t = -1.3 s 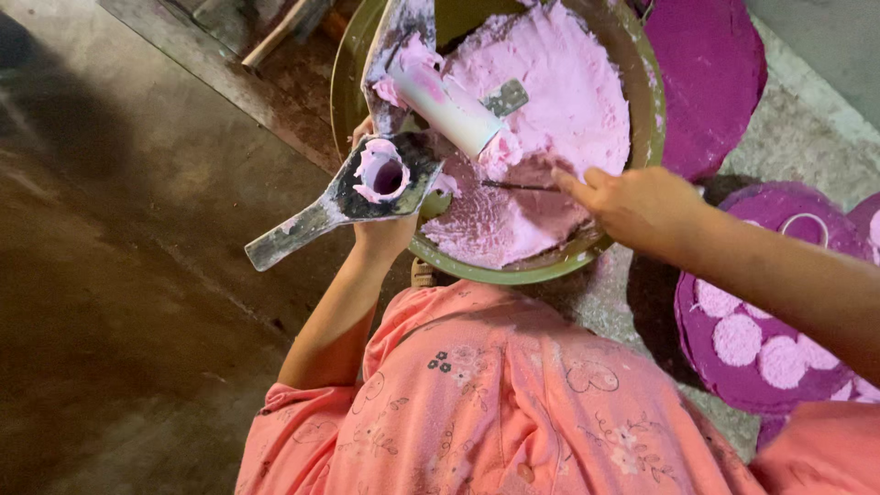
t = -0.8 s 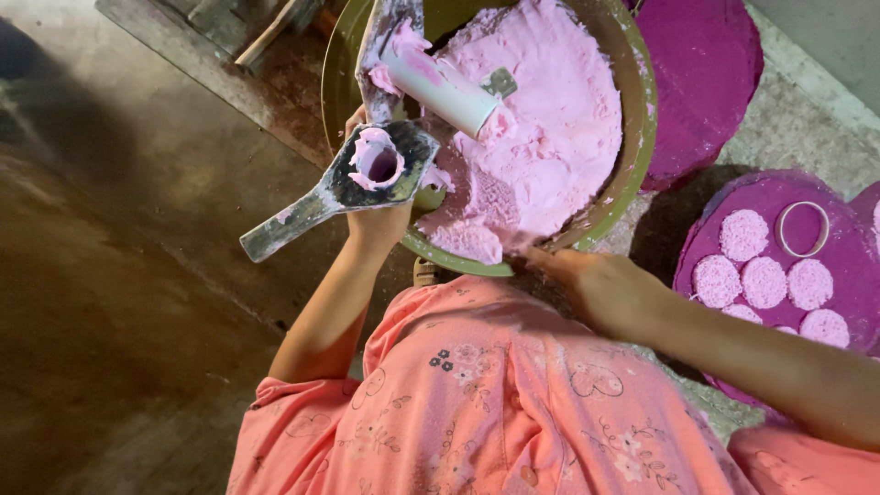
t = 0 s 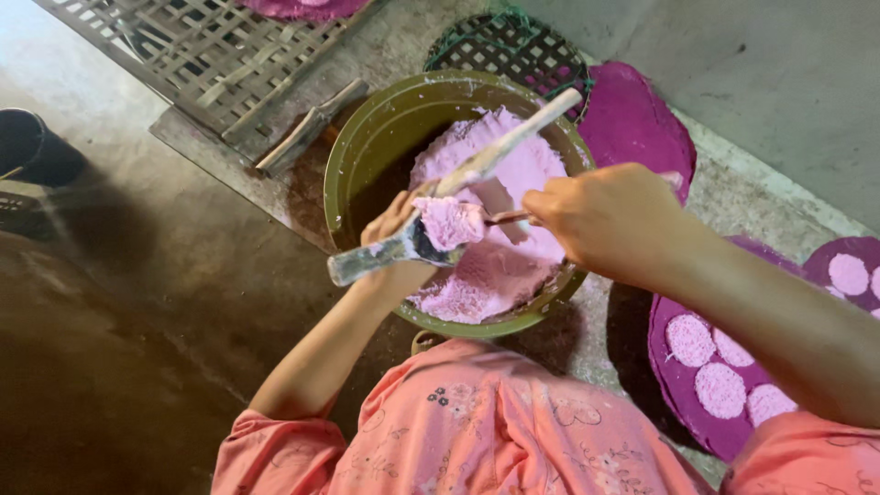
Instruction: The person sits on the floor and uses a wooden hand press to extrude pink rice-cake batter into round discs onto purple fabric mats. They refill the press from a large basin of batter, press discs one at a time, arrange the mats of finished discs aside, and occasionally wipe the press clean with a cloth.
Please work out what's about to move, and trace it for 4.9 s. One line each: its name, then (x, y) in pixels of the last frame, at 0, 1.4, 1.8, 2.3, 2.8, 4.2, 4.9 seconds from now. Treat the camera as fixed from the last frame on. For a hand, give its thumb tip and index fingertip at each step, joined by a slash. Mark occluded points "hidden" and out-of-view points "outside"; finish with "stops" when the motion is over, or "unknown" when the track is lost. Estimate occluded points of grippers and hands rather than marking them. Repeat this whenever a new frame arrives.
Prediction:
wooden press base with brass barrel: (426, 238) (411, 229) (440, 241) (431, 218) (408, 216) (344, 151) (549, 327)
wooden press plunger with white piston: (470, 170) (462, 175) (500, 191) (482, 150) (463, 153) (359, 84) (719, 403)
metal knife: (502, 219) (503, 227) (477, 237) (474, 211) (475, 206) (471, 262) (474, 266)
left hand: (455, 237)/(449, 197) (437, 227)/(438, 216) (459, 244)/(467, 208) (460, 219)/(449, 166) (432, 212)/(424, 159) (376, 160)/(349, 130) (578, 370)/(571, 335)
right hand: (548, 222)/(545, 221) (591, 247)/(581, 242) (509, 254)/(505, 243) (519, 227)/(505, 210) (575, 223)/(548, 207) (506, 290)/(474, 258) (665, 405)/(697, 384)

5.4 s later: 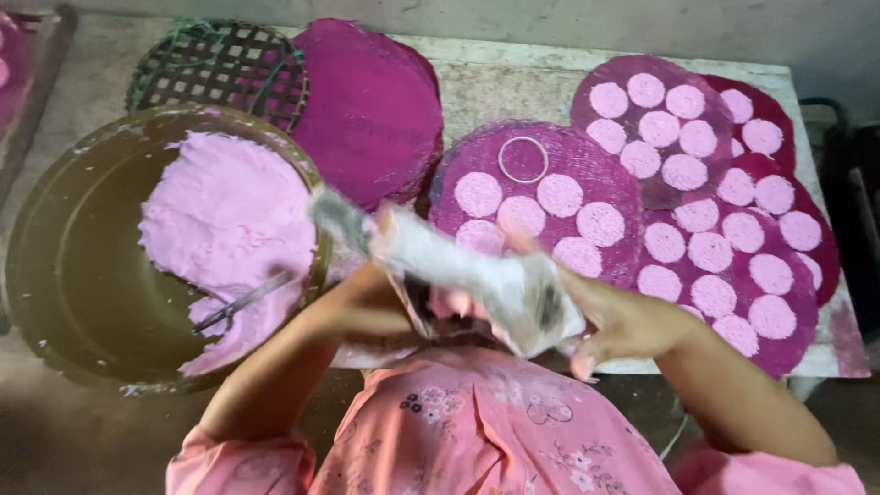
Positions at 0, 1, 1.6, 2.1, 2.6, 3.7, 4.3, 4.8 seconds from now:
wooden press base with brass barrel: (406, 282) (614, 205) (600, 215) (509, 272) (520, 222) (476, 209) (497, 213) (509, 185)
wooden press plunger with white piston: (529, 296) (694, 246) (677, 255) (596, 248) (580, 191) (520, 198) (538, 197) (574, 195)
white ring mold: (523, 159) (523, 159) (486, 231) stops
round purple mesh mat with discs: (536, 220) (526, 201) (529, 180) stops
left hand: (453, 323)/(459, 288) (452, 255)/(422, 215) (492, 272)/(464, 194) (434, 175)/(489, 122) (445, 146)/(461, 110) (409, 118)/(431, 116) (431, 128)/(448, 124) (461, 166)/(464, 149)
right hand: (571, 363)/(511, 263) (635, 322)/(614, 251) (621, 333)/(607, 259) (657, 306)/(608, 314) (635, 226)/(603, 257) (561, 229)/(544, 260) (578, 222)/(570, 261) (598, 216)/(544, 212)

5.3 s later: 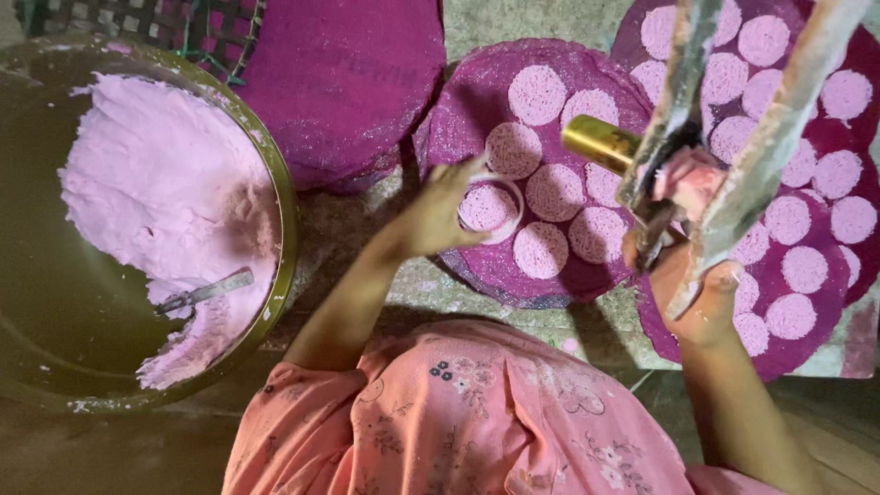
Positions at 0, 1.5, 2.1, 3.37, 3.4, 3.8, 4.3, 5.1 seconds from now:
wooden press base with brass barrel: (653, 165) (446, 167) (445, 143) (543, 105) (555, 102) (661, 176) (700, 223) (686, 210)
wooden press plunger with white piston: (736, 199) (485, 136) (479, 122) (586, 104) (601, 99) (705, 177) (741, 231) (727, 220)
white ring mold: (490, 208) (456, 165) (456, 165) (456, 159) (458, 159) (461, 132) (476, 96) (476, 105)
left hand: (492, 238)/(480, 145) (328, 53)/(365, 76) (334, 24)/(366, 53) (453, 191)/(447, 105) (455, 201)/(450, 111) (459, 169)/(450, 79) (458, 125)/(465, 62) (451, 164)/(470, 146)
right hand: (734, 277)/(686, 175) (523, 156)/(535, 193) (512, 146)/(516, 147) (601, 167)/(559, 154) (612, 169)/(567, 154) (689, 243)/(642, 207) (716, 282)/(687, 242) (706, 268)/(677, 232)

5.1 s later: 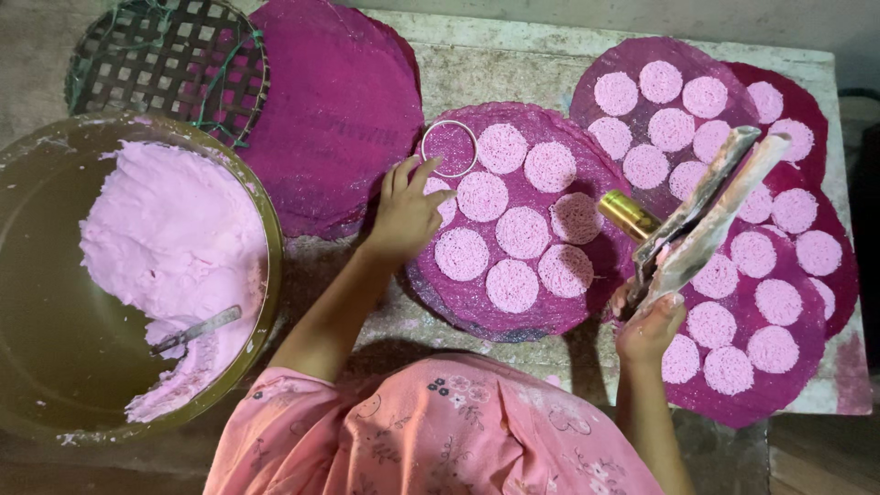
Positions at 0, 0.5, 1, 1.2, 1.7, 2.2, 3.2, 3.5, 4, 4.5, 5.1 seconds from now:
wooden press base with brass barrel: (653, 245) (641, 244) (357, 418) (309, 454) (89, 393) (71, 340) (96, 347) (82, 346) (66, 339) (178, 326) (99, 324)
wooden press plunger with white piston: (692, 252) (678, 245) (415, 458) outside (276, 334) (35, 253) (53, 259) (37, 260) (17, 248) (199, 258) (92, 240)
metal knife: (198, 330) (198, 330) (198, 330) (198, 330) (198, 330) (212, 322) (195, 301) (247, 325) (223, 311) (100, 367) (44, 341)
left hand: (434, 211)/(451, 194) (447, 186)/(447, 131) (407, 403)/(445, 375) (325, 421)/(355, 408) (116, 424)/(168, 391) (122, 325)/(95, 312) (139, 321)/(94, 308) (127, 323)/(63, 303) (43, 315)/(27, 275) (195, 311)/(182, 292) (142, 306)/(81, 279)
right hand: (676, 298)/(649, 266) (652, 299)/(623, 278) (471, 420)/(465, 353) (382, 491)/(392, 442) (316, 270)/(301, 274) (275, 303)/(274, 294) (279, 288)/(263, 272) (312, 320)/(291, 311) (293, 297)/(277, 285) (186, 336)/(179, 329) (211, 290)/(186, 274)

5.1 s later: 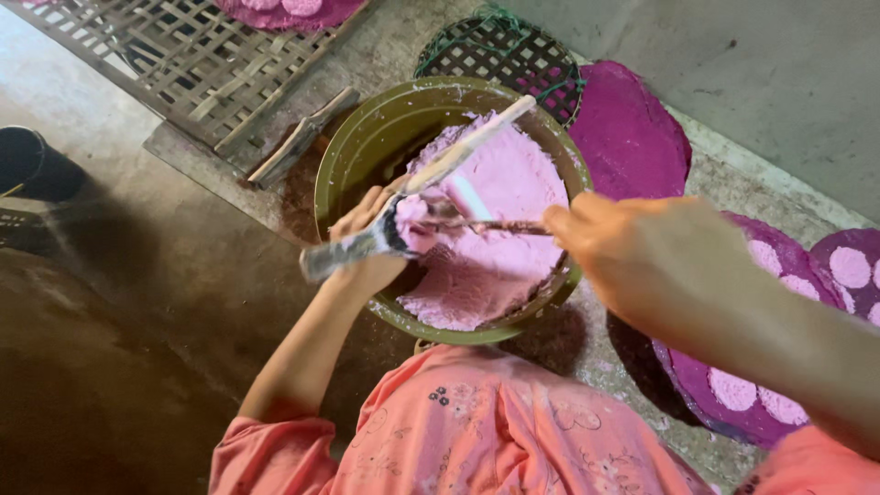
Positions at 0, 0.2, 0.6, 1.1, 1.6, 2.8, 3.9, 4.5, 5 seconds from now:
wooden press base with brass barrel: (399, 227) (408, 234) (380, 209) (387, 197) (342, 188) (440, 215) (317, 207) (554, 330) (680, 385)
wooden press plunger with white piston: (443, 165) (463, 164) (407, 137) (393, 101) (402, 111) (457, 126) (326, 123) (753, 335) (779, 445)
metal knife: (495, 226) (487, 233) (504, 212) (483, 224) (550, 195) (532, 186) (500, 251) (445, 269) (445, 269)
left hand: (431, 230)/(417, 188) (435, 229)/(424, 179) (421, 206)/(411, 193) (413, 189)/(400, 153) (376, 223)/(377, 194) (472, 238)/(423, 150) (360, 228)/(349, 193) (582, 359)/(578, 330) (702, 426)/(712, 397)
right hand: (593, 252)/(562, 229) (588, 255)/(549, 234) (548, 242)/(538, 215) (506, 252)/(484, 219) (555, 222)/(547, 195) (574, 232)/(550, 180) (522, 270)/(503, 239) (727, 352)/(736, 303) (763, 478)/(822, 405)

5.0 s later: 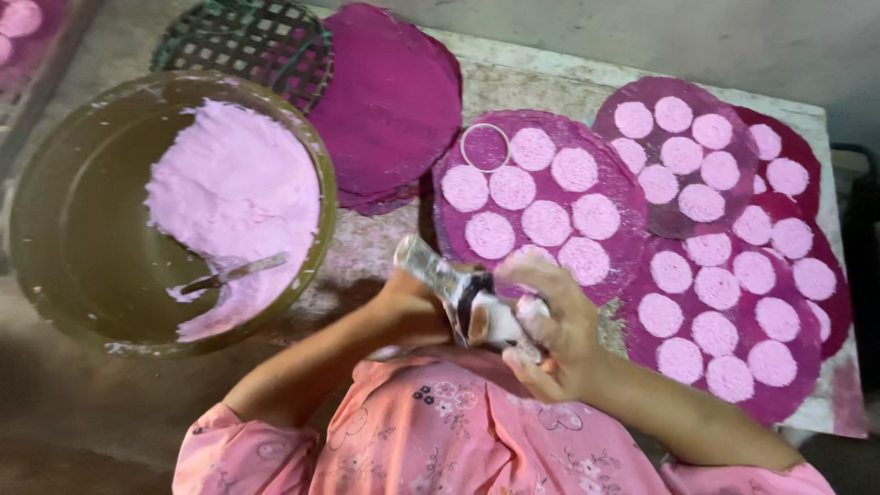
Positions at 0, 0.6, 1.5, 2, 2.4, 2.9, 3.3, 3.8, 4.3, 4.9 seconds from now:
wooden press base with brass barrel: (461, 296) (620, 235) (484, 268) (503, 217) (466, 214) (461, 196) (477, 207) (469, 190) (569, 181) (478, 133)
wooden press plunger with white piston: (516, 319) (695, 270) (542, 245) (545, 182) (502, 193) (501, 181) (514, 192) (506, 179) (619, 200) (525, 138)
white ring mold: (485, 147) (485, 147) (485, 147) (485, 147) (485, 147) (485, 147) (485, 147) (485, 147) (465, 224) (402, 244)
round purple mesh mat with discs: (539, 209) (523, 218) (545, 207) stops
left hand: (487, 325)/(493, 294) (456, 156)/(455, 154) (403, 162)/(447, 139) (427, 137)/(431, 120) (394, 134)/(402, 138) (400, 100)/(411, 111) (413, 123)/(423, 129) (407, 96)/(425, 104) (468, 263)/(467, 185) (411, 281)/(384, 208)
right hand: (515, 353)/(535, 268) (632, 339)/(627, 281) (588, 288)/(537, 292) (594, 215)/(572, 267) (539, 215)/(552, 278) (530, 210)/(525, 232) (543, 214)/(551, 262) (534, 208)/(534, 228) (615, 249)/(577, 227) (510, 201)/(510, 185)

